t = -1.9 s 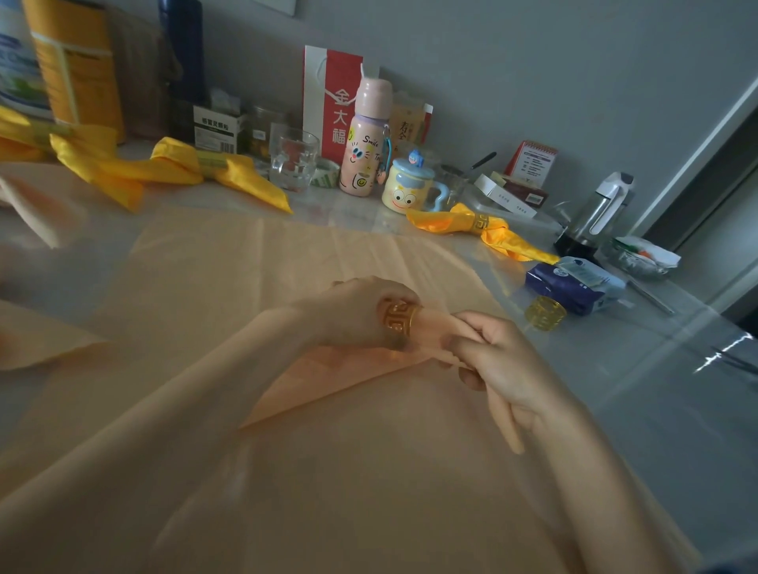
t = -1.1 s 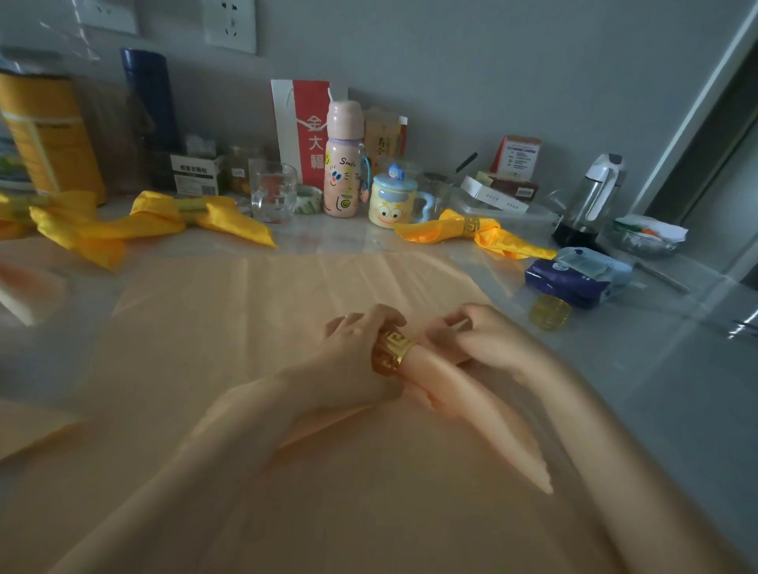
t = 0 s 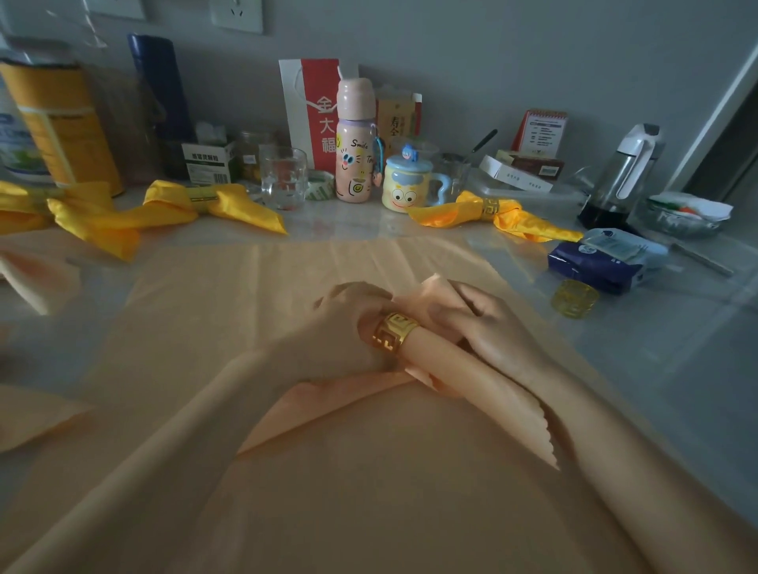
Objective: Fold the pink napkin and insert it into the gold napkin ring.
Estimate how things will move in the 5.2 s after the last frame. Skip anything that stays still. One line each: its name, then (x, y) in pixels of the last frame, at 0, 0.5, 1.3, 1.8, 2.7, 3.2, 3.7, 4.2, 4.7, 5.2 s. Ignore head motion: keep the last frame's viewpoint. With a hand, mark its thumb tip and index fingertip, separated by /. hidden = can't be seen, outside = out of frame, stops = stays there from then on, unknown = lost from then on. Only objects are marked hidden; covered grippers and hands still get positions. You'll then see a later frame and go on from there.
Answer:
pink cloth napkin: (423, 349) (424, 348) (424, 362) (430, 358) (406, 362) (395, 360) stops
gold patterned napkin ring: (393, 333) (389, 332) (399, 334) (405, 332) (378, 336) (382, 326) (383, 332) (377, 320) (375, 323) (379, 318)
left hand: (407, 367)/(415, 312) (404, 361)/(400, 306) (418, 364)/(424, 305) (411, 351)/(424, 284) (396, 365)/(394, 320) (364, 331)/(394, 295) (380, 332)/(372, 319) (383, 339)/(384, 326) (371, 325)/(381, 335) (390, 322)/(388, 336)
right hand: (430, 304)/(419, 296) (445, 297)/(452, 280) (415, 371)/(426, 376) (441, 323)/(456, 307) (395, 322)/(382, 297) (421, 299)/(419, 284) (413, 316)/(403, 305) (414, 307)/(416, 293) (404, 324)/(394, 324) (408, 314)/(405, 304)

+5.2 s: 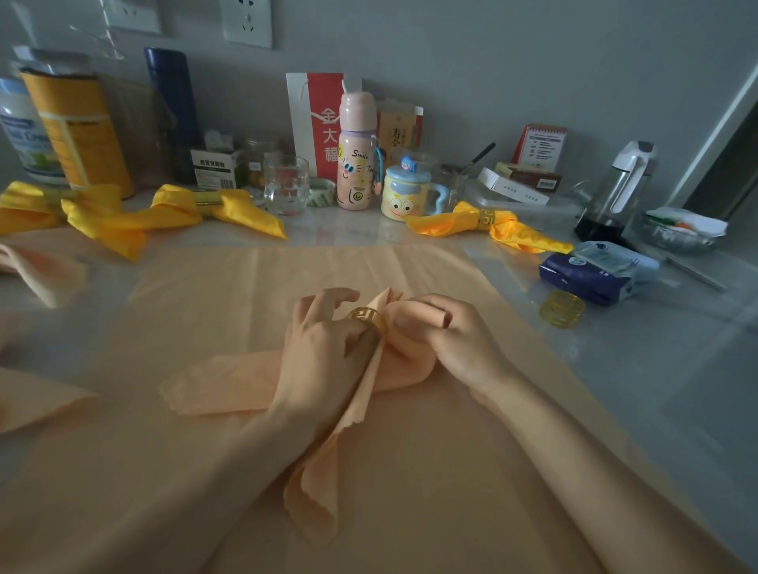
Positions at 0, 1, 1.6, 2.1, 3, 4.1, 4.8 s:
pink cloth napkin: (379, 361) (374, 365) (378, 368) (376, 380) (382, 363) (344, 359) (368, 364)
gold patterned napkin ring: (366, 321) (374, 325) (376, 333) (370, 324) (380, 322) (389, 318) (392, 327)
left hand: (375, 324)/(375, 338) (380, 327)/(380, 327) (383, 336)/(376, 338) (364, 343)/(370, 346) (369, 335)/(367, 337) (389, 356)/(394, 360) (416, 330)/(418, 298)
right hand: (393, 317)/(390, 308) (386, 334)/(393, 313) (388, 341)/(394, 321) (370, 339)/(378, 316) (379, 311)/(380, 319) (394, 320)/(390, 323) (390, 325)/(385, 312)

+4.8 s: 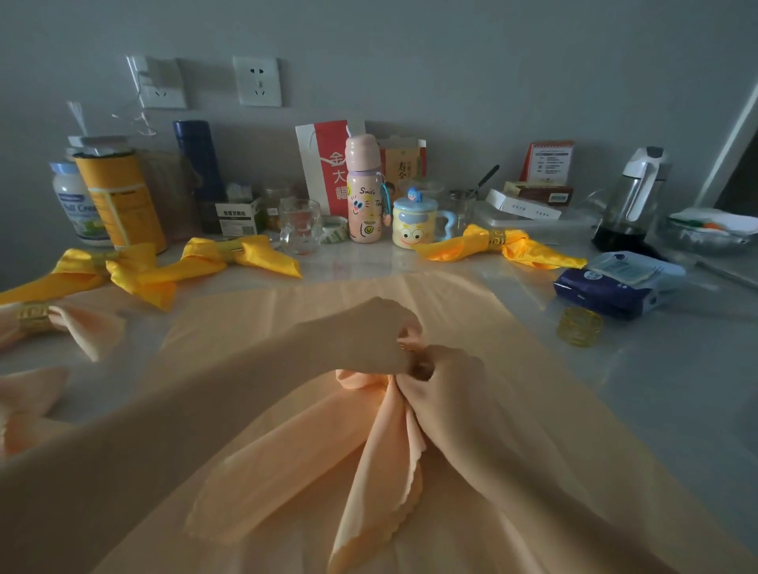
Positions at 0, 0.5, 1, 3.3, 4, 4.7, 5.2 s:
pink cloth napkin: (379, 396) (381, 401) (370, 403) (386, 379) (378, 392) (381, 402) (378, 409)
gold patterned napkin ring: (400, 359) (395, 365) (377, 364) (402, 347) (391, 354) (392, 364) (386, 372)
left hand: (424, 360)/(426, 327) (416, 352)/(399, 338) (400, 329)/(382, 332) (390, 345)/(396, 321) (373, 344)/(375, 344) (380, 361)/(386, 359) (385, 349)/(407, 331)
right hand: (397, 357)/(393, 344) (396, 351)/(396, 343) (385, 356)/(389, 365) (398, 343)/(405, 366) (388, 351)/(395, 370) (386, 355)/(372, 356) (391, 369)/(389, 394)

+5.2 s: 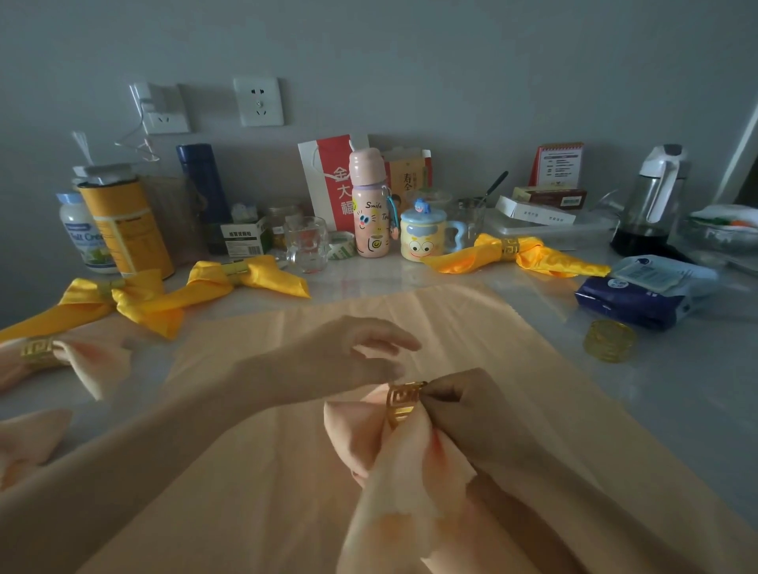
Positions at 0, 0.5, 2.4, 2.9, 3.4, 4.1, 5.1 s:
pink cloth napkin: (397, 444) (390, 464) (414, 392) (420, 381) (401, 381) (404, 407) (429, 429)
gold patterned napkin ring: (404, 402) (390, 415) (388, 355) (399, 342) (415, 341) (415, 388) (419, 408)
left hand: (401, 378)/(424, 357) (418, 415)/(415, 402) (370, 364)/(389, 341) (380, 345)/(382, 343) (371, 326)/(396, 331) (300, 419)/(321, 379) (456, 434)/(434, 371)
right hand: (408, 398)/(409, 427) (402, 410)/(419, 433) (439, 352)/(411, 351) (425, 335)/(405, 328) (433, 351)/(442, 362) (446, 387)/(434, 396) (472, 400)/(458, 399)

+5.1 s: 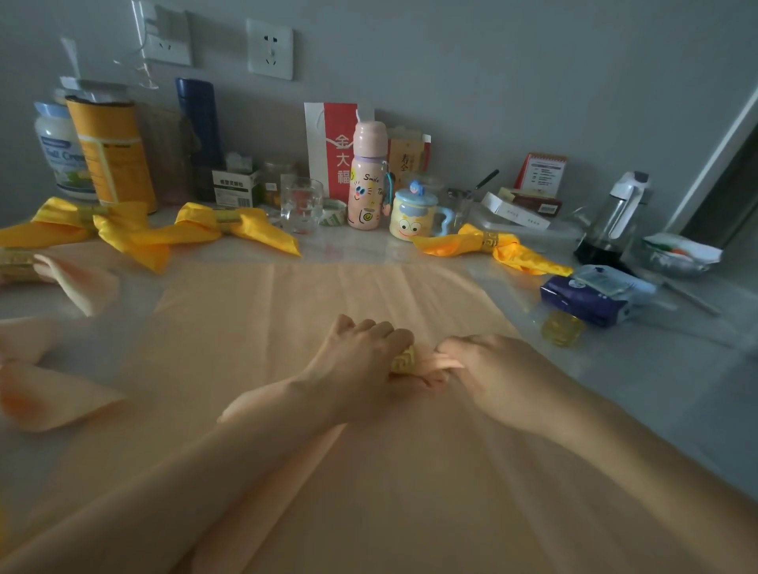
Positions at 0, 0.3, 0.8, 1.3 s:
pink cloth napkin: (409, 379) (407, 381) (369, 391) (372, 398)
gold patterned napkin ring: (403, 360) (402, 362) (394, 384) (391, 387)
left hand: (435, 379)/(417, 333) (427, 381)/(418, 339) (362, 355)/(387, 334) (369, 383)/(380, 356)
right hand: (449, 358)/(436, 356) (481, 389)/(466, 397) (445, 504)/(417, 415) (407, 380)/(413, 374)

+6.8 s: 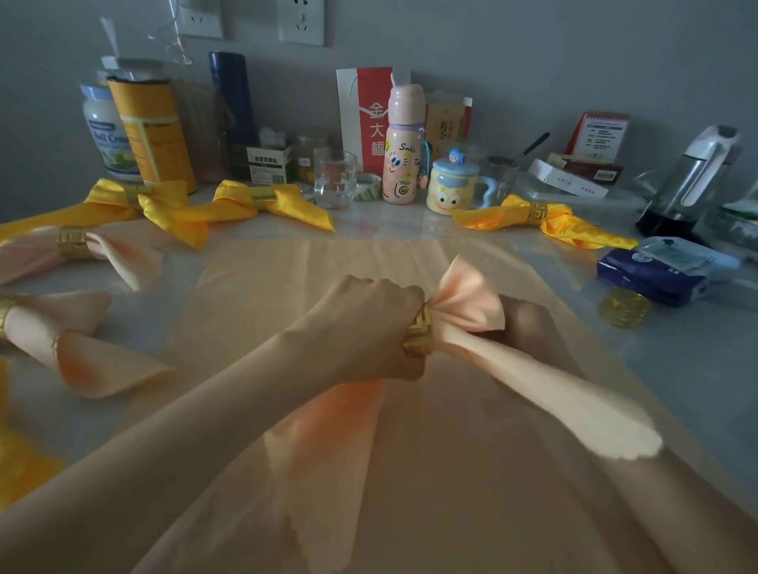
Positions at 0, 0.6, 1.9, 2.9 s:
pink cloth napkin: (441, 337) (447, 344) (398, 347) (401, 355)
gold patterned napkin ring: (418, 330) (426, 339) (420, 342) (427, 348)
left hand: (429, 341)/(412, 310) (424, 338)/(436, 297) (395, 370)/(363, 295) (302, 395)/(302, 418)

